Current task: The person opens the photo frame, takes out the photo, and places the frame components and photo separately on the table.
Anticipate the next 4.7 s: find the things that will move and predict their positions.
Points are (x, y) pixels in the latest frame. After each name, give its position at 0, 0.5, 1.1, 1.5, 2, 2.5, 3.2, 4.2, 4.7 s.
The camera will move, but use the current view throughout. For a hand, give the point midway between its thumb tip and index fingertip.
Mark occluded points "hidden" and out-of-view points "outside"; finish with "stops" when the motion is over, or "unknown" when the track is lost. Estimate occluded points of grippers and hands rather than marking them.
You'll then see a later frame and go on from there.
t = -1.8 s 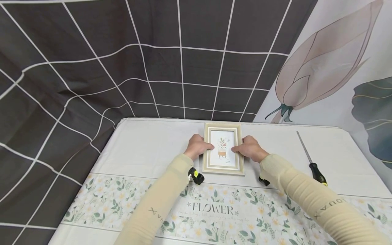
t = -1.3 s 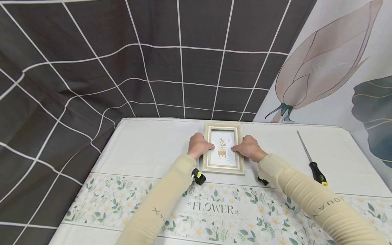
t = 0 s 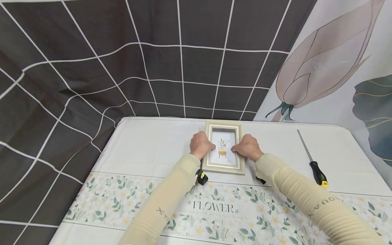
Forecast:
cream picture frame: (223, 147) (223, 147) (220, 144) (215, 141) (203, 140) (181, 137) (160, 142) stops
left hand: (213, 147) (213, 146) (209, 142) (203, 138) (192, 135) (169, 131) (147, 137) (146, 138) (147, 134)
right hand: (238, 150) (239, 147) (239, 139) (235, 138) (229, 135) (239, 137) (244, 139) stops

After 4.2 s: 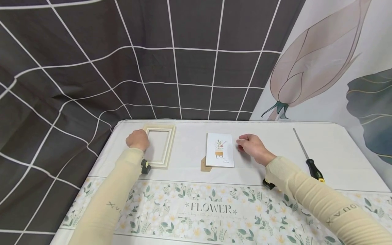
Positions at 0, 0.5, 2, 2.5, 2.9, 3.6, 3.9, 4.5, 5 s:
potted plant photo: (220, 150) (220, 150) (216, 148) (219, 148) (223, 149) (226, 150) stops
clear glass pane: (220, 150) (220, 150) (218, 148) (223, 149) (228, 149) (238, 149) (242, 150) (254, 150) (263, 150)
left hand: (142, 141) (143, 136) (220, 147) (218, 148) (218, 149) (219, 152) (221, 153) (224, 155) (224, 155)
right hand: (242, 140) (242, 139) (218, 151) (223, 152) (227, 152) (237, 152) (242, 152) (254, 153) (264, 153)

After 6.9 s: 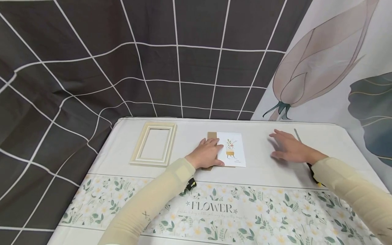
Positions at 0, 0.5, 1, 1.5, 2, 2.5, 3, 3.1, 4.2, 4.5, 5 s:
potted plant photo: (231, 150) (230, 148) (231, 149) (233, 149) (237, 149) (242, 148) (246, 148) (248, 148) (252, 144) stops
right hand: (274, 145) (235, 147) (225, 152) (228, 151) unknown

